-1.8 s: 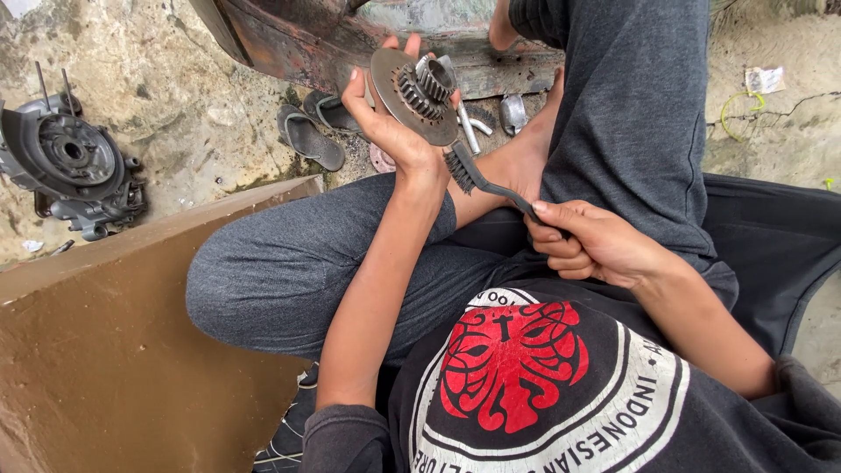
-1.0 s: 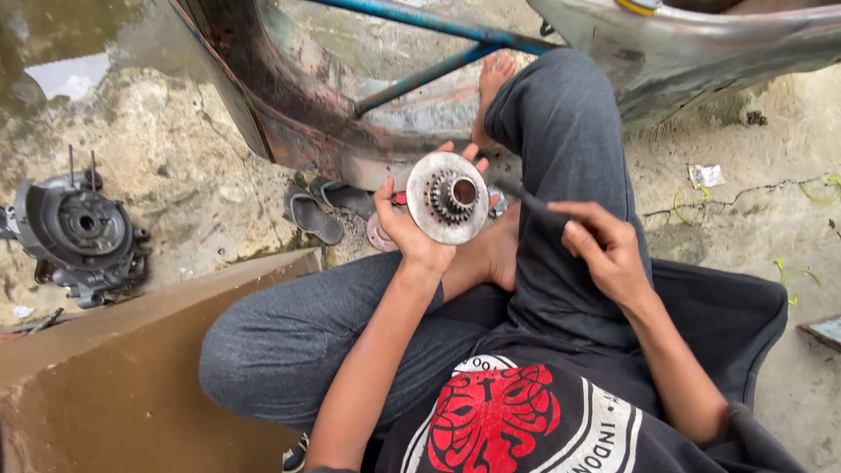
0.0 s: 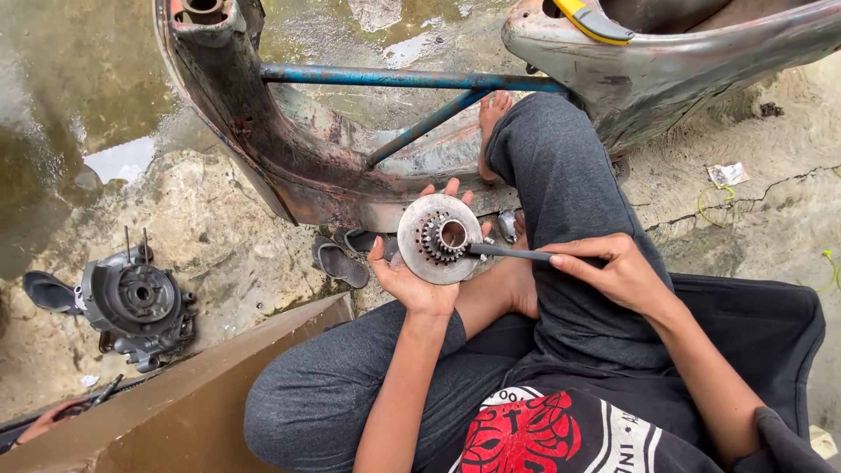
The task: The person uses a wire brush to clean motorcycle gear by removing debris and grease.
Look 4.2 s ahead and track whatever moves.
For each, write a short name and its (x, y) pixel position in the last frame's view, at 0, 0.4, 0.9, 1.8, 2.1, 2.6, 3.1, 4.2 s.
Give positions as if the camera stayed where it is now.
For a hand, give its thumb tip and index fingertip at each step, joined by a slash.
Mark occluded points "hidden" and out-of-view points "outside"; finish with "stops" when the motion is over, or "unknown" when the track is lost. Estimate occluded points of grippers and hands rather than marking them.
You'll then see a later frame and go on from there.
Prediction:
right hand: (559, 264)/(548, 253) (563, 270)/(549, 257) (566, 259)/(552, 247) (565, 268)/(552, 256) (562, 260)/(549, 249) (564, 256)/(550, 246) (567, 264)/(556, 256) (576, 261)/(562, 252)

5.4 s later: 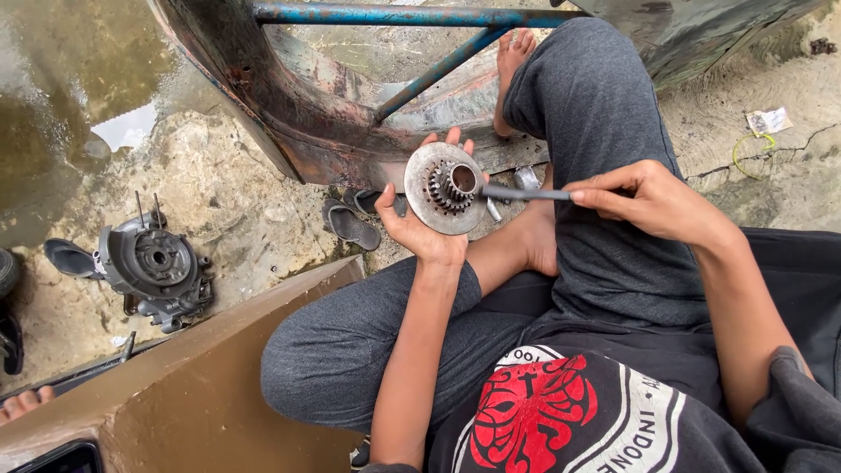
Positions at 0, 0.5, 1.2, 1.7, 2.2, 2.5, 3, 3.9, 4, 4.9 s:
black-handled wire brush: (544, 194) (546, 190) (546, 188) (555, 195) (557, 191) (554, 180) (550, 190) (549, 191) (553, 197) (555, 204)
left hand: (391, 187)/(430, 133) (392, 186)/(431, 131) (389, 185)/(430, 129) (390, 183)/(434, 128) (392, 184)/(434, 129) (392, 183)/(435, 129) (391, 184)/(435, 130) (391, 185)/(435, 130) (390, 186)/(435, 131) (398, 196)/(445, 143)
right hand: (583, 200)/(570, 193) (587, 194)/(572, 188) (589, 193)/(573, 187) (596, 196)/(580, 195) (597, 195)/(582, 189) (596, 187)/(580, 180) (588, 196)/(573, 187) (585, 198)/(570, 189) (593, 202)/(577, 194) (592, 206)/(572, 202)

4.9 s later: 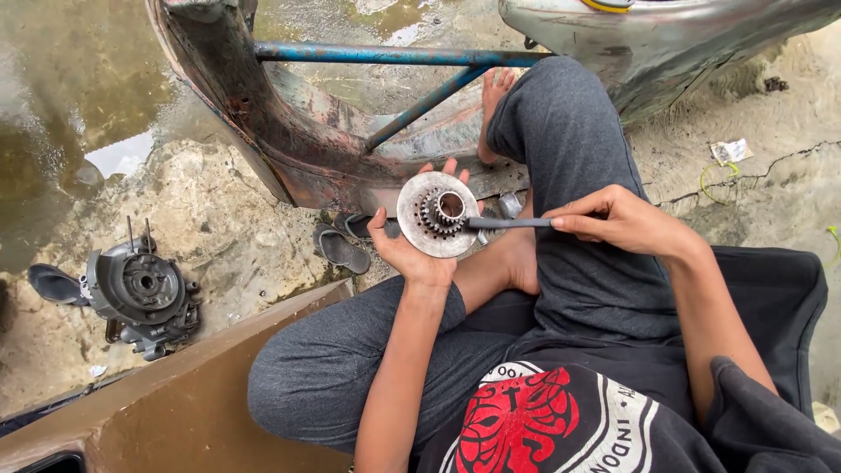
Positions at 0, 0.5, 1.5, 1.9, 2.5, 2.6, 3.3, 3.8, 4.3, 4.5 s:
metal clutch gear with round plate: (439, 214) (442, 221) (449, 229) (458, 272) (454, 335) (455, 336) (456, 351) (460, 366) (457, 366) (453, 371)
black-handled wire brush: (528, 223) (527, 255) (537, 242) (573, 272) (574, 329) (575, 312) (581, 321) (592, 311) stops
left hand: (381, 211)/(426, 163) (382, 219)/(427, 174) (390, 226)/(440, 178) (393, 273)/(443, 212) (385, 345)/(435, 272) (387, 344)/(435, 271) (388, 362)/(436, 287) (395, 372)/(438, 305) (396, 372)/(432, 309) (389, 378)/(429, 313)
right hand: (562, 226)/(545, 222) (562, 263)/(549, 255) (570, 255)/(560, 243) (625, 287)/(606, 270) (619, 342)/(598, 323) (618, 322)/(597, 306) (624, 329)/(602, 313) (635, 319)/(616, 305) (633, 324)/(610, 308) (629, 324)/(607, 310)

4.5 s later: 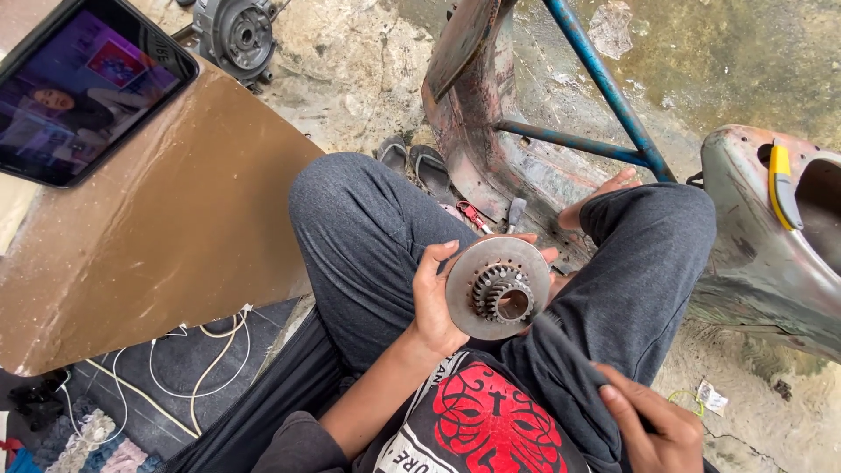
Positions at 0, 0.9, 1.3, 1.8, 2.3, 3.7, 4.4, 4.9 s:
metal clutch gear with round plate: (498, 288) (505, 289) (504, 287) (500, 289) (497, 290) (503, 334) (523, 409) (593, 409)
black-handled wire brush: (583, 365) (595, 363) (578, 371) (585, 368) (589, 368) (546, 422) outside outside
left hand: (451, 245)/(528, 236) (456, 244)/(536, 237) (457, 242)/(539, 237) (454, 243)/(534, 236) (454, 245)/(533, 243) (457, 279)/(546, 282) (476, 355)/(570, 349) (549, 344)/(658, 353)
right hand: (605, 398)/(598, 376) (620, 401)/(616, 373) (610, 409)/(602, 384) (614, 402)/(608, 375) (614, 398)/(613, 374) (578, 464)/(573, 435) outside outside

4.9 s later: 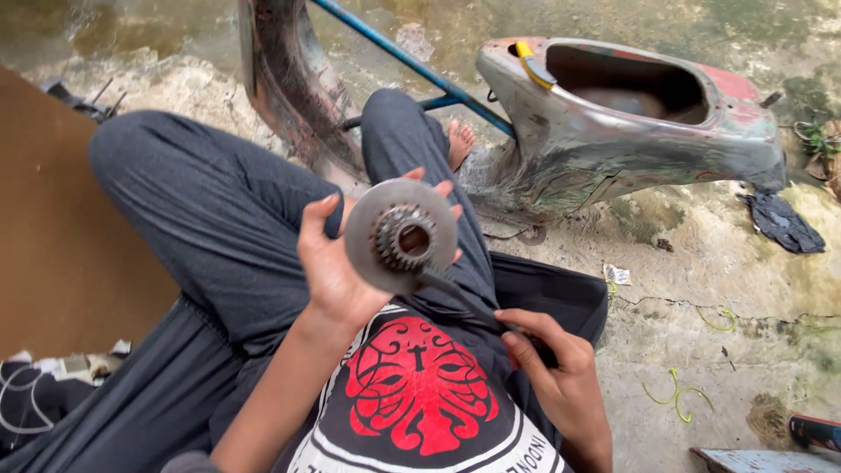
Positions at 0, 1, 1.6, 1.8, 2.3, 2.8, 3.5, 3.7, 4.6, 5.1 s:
metal clutch gear with round plate: (402, 236) (386, 234) (388, 240) (397, 234) (402, 230) (411, 194) (421, 77) (425, 38) outside outside
black-handled wire brush: (478, 309) (490, 309) (496, 304) (508, 298) (492, 299) (503, 273) (498, 224) (510, 190) (463, 129) (475, 109)
left hand: (330, 197)/(421, 172) (325, 188)/(416, 170) (351, 198)/(416, 172) (361, 194)/(432, 171) (368, 190)/(429, 165) (375, 149)/(434, 129) (391, 30)/(454, 19) outside outside outside
right hand: (507, 340)/(500, 320) (515, 336)/(514, 314) (522, 332)/(520, 310) (535, 327)/(537, 307) (516, 330)/(515, 310) (531, 305)/(530, 288) (516, 248)/(515, 233) (529, 218)/(531, 207) (483, 152)/(483, 131) (491, 131)/(493, 109)

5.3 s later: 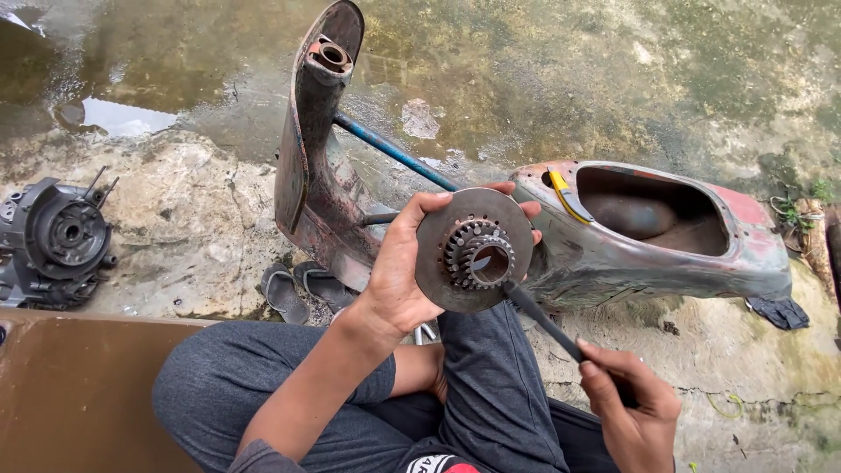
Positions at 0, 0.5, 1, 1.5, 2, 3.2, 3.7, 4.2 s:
metal clutch gear with round plate: (474, 250) (462, 243) (459, 240) (456, 238) (460, 240) (460, 246) stops
black-handled wire brush: (562, 339) (552, 342) (549, 344) (540, 347) (535, 347) (546, 340) (551, 336) (557, 333)
left hand: (445, 200)/(508, 184) (432, 192)/(496, 174) (429, 190)/(493, 173) (423, 188)/(488, 170) (427, 190)/(491, 174) (429, 197)/(489, 180) (429, 198)/(486, 186) (426, 197)/(481, 183)
right hand: (583, 372)/(582, 350) (573, 374)/(572, 349) (568, 377)/(565, 351) (562, 377)/(560, 353) (559, 377)/(555, 353) (573, 372)/(571, 350) (580, 371)/(577, 350) (584, 366)/(581, 347)

